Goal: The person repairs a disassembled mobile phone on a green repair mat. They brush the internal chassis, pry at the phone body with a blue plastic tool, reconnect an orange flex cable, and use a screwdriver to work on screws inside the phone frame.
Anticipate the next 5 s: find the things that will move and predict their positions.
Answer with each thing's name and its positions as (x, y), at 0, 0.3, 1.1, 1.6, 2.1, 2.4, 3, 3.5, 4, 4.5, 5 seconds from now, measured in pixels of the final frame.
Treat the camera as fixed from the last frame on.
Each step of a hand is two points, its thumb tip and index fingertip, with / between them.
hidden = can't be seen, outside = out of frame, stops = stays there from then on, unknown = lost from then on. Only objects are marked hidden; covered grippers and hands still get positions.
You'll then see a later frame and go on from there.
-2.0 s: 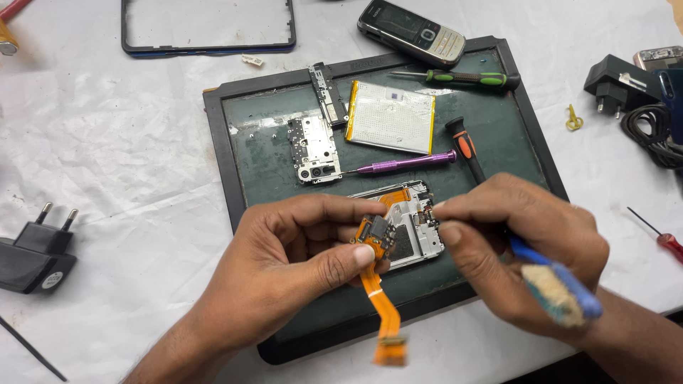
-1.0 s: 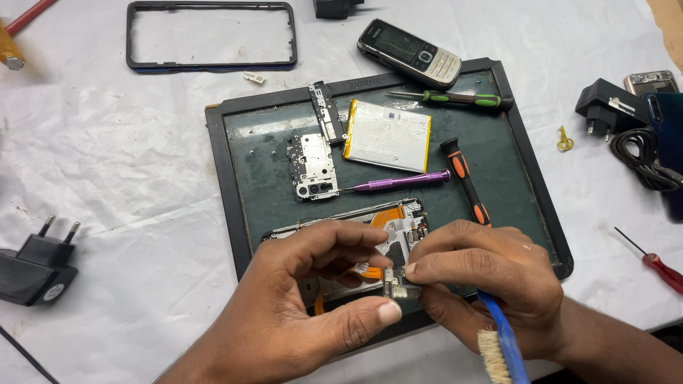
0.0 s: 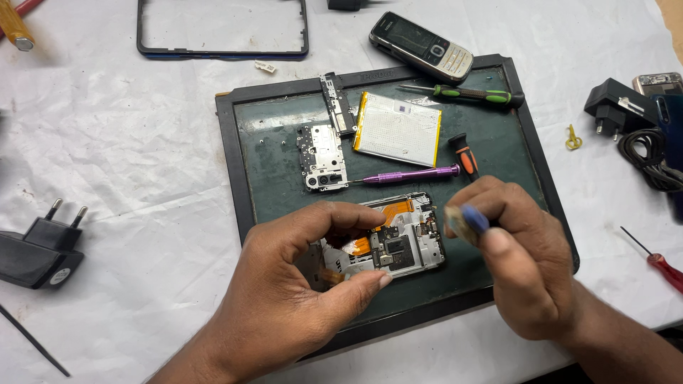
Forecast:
blue cleaning brush: (476, 222) (418, 242) (418, 238) (416, 250) (423, 218) (479, 167) (460, 170) (443, 197) (470, 169) (482, 182) (489, 267)
circuit board with orange flex cable: (382, 249) (375, 236) (373, 231) (369, 237) (368, 243) (361, 230) (352, 237) (332, 235) hidden hidden hidden
left hand: (383, 281)/(382, 223) (377, 284)/(380, 225) (372, 281)/(373, 220) (358, 272)/(362, 218) (363, 276)/(365, 220) (357, 260)/(350, 223) (353, 257)/(339, 238) (345, 253)/(333, 210) (364, 260)/(356, 210) (400, 287)/(391, 202) (407, 282)/(399, 213)
right hand: (488, 235)/(457, 219) (439, 240)/(429, 216) (436, 233)/(425, 216) (434, 247)/(421, 226) (441, 211)/(436, 199) (484, 173)/(482, 152) (462, 184)/(459, 168) (428, 214)/(436, 205) (453, 183)/(446, 157) (495, 203)/(503, 179) (511, 271)/(469, 236)

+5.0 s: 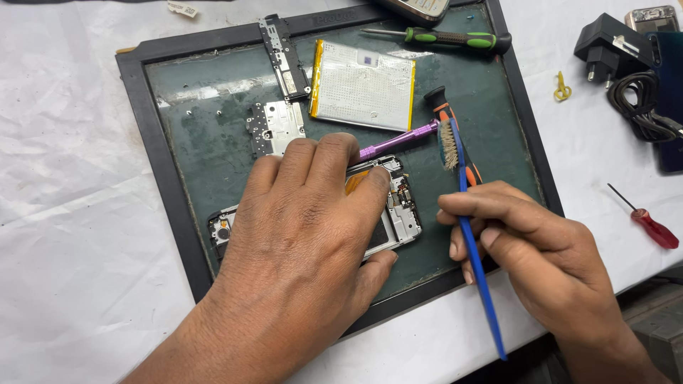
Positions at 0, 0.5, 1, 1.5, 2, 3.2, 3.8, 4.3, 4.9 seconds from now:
blue cleaning brush: (471, 235) (474, 207) (446, 245) (433, 217) (435, 231) (417, 212) (410, 214) (406, 199) (436, 221)
left hand: (386, 260)/(373, 186) (384, 264)/(371, 172) (385, 268)/(366, 160) (386, 271)/(362, 163) (384, 272)/(354, 175) (389, 272)/(357, 167) (388, 273)/(357, 165) (384, 268)/(354, 161) (386, 270)/(354, 168)
right hand: (492, 238)/(449, 204) (482, 240)/(486, 203) (457, 286)/(448, 235) (443, 245)/(434, 202) (445, 271)/(433, 224) (435, 257)/(422, 212) (434, 267)/(417, 221) (429, 247)/(410, 199) (453, 271)/(442, 224)

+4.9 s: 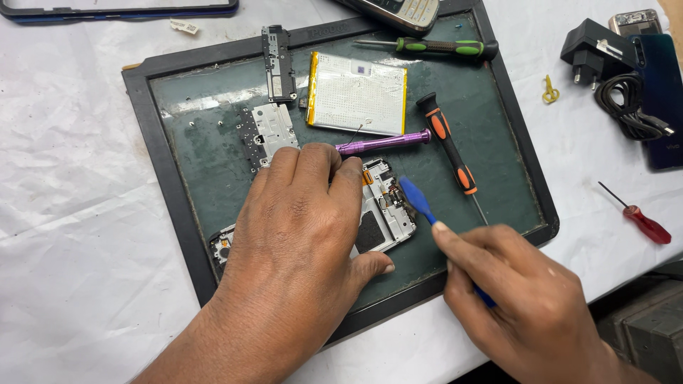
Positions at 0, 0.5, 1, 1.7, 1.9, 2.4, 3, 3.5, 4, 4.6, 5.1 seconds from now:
blue cleaning brush: (434, 223) (417, 207) (420, 234) (427, 243) (412, 217) (439, 249) (417, 203) (402, 207) (400, 210) (402, 209) (415, 237)
right hand: (452, 272)/(440, 226) (437, 256)/(424, 209) (441, 284)/(427, 237) (445, 293)/(431, 245) (435, 265)/(420, 220) (456, 295)/(445, 251) (440, 253)/(423, 202) (424, 257)/(407, 209) (424, 262)/(405, 212) (429, 264)/(411, 216) (438, 293)/(422, 244)

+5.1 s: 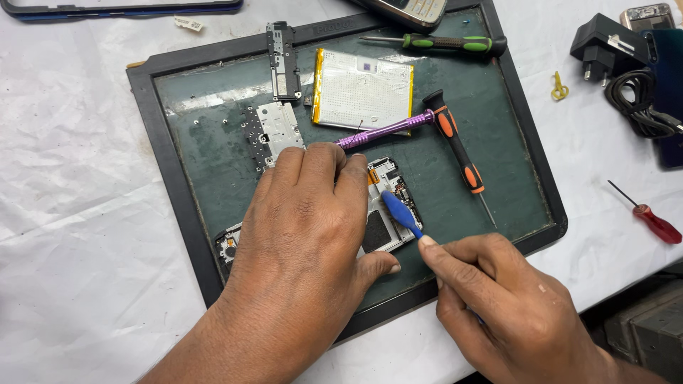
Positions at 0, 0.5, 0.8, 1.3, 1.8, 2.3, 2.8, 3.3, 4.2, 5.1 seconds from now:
blue cleaning brush: (419, 236) (411, 215) (403, 197) (423, 202) (439, 235) (430, 237) (429, 244) (417, 203) (421, 199) (415, 229)
right hand: (443, 292)/(427, 243) (435, 266)/(418, 220) (426, 247)/(407, 201) (446, 254)/(429, 206) (454, 288)/(440, 237) (451, 292)/(432, 242) (450, 295)/(433, 247) (437, 253)/(422, 206) (444, 254)/(429, 201) (443, 284)/(423, 234)

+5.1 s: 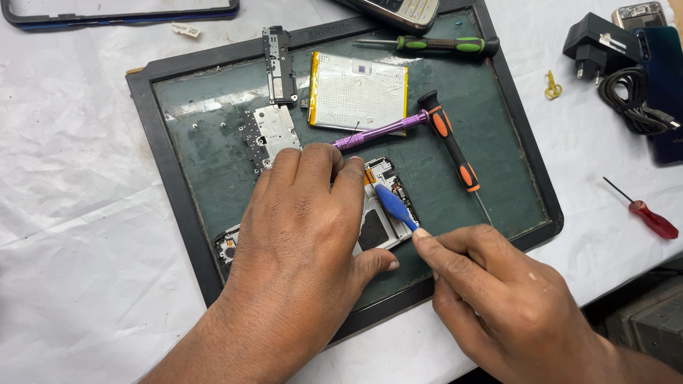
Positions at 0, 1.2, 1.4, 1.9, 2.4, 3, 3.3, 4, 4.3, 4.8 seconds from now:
blue cleaning brush: (414, 228) (412, 192) (414, 193) (429, 214) (424, 227) (428, 233) (422, 206) (433, 219) (437, 227) (410, 194)
right hand: (443, 283)/(421, 233) (435, 245)/(415, 192) (439, 245)/(419, 194) (451, 269)/(435, 217) (444, 278)/(427, 231) (448, 286)/(433, 238) (445, 255)/(427, 207) (453, 271)/(437, 221) (455, 278)/(441, 229) (434, 247)/(414, 198)

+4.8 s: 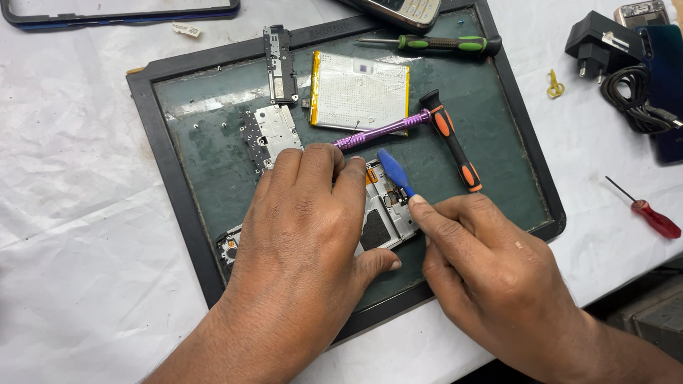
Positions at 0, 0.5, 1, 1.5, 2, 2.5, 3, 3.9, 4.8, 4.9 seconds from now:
blue cleaning brush: (411, 194) (408, 217) (420, 238) (403, 194) (419, 196) (441, 233) (429, 131) (396, 102) stops
open silver phone chassis: (321, 221) (321, 221) (321, 220) (322, 220) (323, 220) (320, 219) (309, 229) (301, 242) stops
left hand: (390, 270)/(356, 172) (392, 271)/(359, 169) (391, 271)/(356, 169) (391, 270)/(356, 167) (393, 272)/(357, 170) (392, 270)/(358, 169) (389, 270)/(370, 191) (387, 271)/(368, 204) (384, 268)/(368, 229) (384, 266)/(370, 218)
right hand: (435, 247)/(415, 197) (433, 271)/(410, 218) (447, 295)/(426, 243) (429, 246)/(408, 197) (445, 248)/(424, 198) (461, 286)/(444, 237) (438, 159)/(428, 109) (402, 126)/(395, 81) stops

